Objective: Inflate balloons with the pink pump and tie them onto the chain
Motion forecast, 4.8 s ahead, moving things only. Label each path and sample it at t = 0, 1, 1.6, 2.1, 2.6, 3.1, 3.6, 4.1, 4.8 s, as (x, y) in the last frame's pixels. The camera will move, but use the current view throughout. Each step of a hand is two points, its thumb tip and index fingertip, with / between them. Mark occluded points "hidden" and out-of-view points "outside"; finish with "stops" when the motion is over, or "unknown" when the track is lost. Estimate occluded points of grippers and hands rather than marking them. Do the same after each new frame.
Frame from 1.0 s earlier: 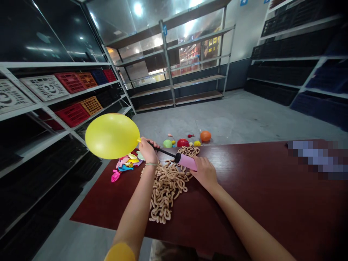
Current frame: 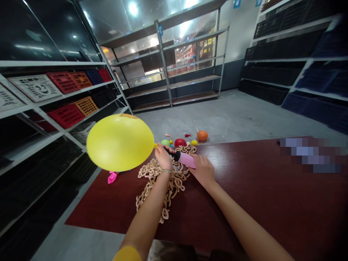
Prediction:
inflated yellow balloon: (121, 142) (115, 148) (98, 148) (145, 130) (158, 137) (154, 142) (160, 140) (173, 133) (153, 135)
pink balloon pump: (185, 159) (181, 161) (180, 162) (180, 165) (177, 166) (180, 166) stops
left hand: (159, 141)/(163, 146) (158, 142)/(164, 148) (130, 143)/(137, 149) (159, 155)/(159, 164) (163, 159)/(162, 165) (166, 161)/(169, 167) (165, 163)/(162, 170) (162, 158)/(165, 160) (163, 158)/(165, 160)
right hand: (191, 165)/(192, 156) (186, 168)/(185, 155) (187, 167)/(184, 155) (184, 170)/(185, 158) (183, 167)/(176, 160) (169, 160)/(158, 158) (166, 159)/(165, 159) (170, 152)/(168, 153) (177, 180)/(179, 178)

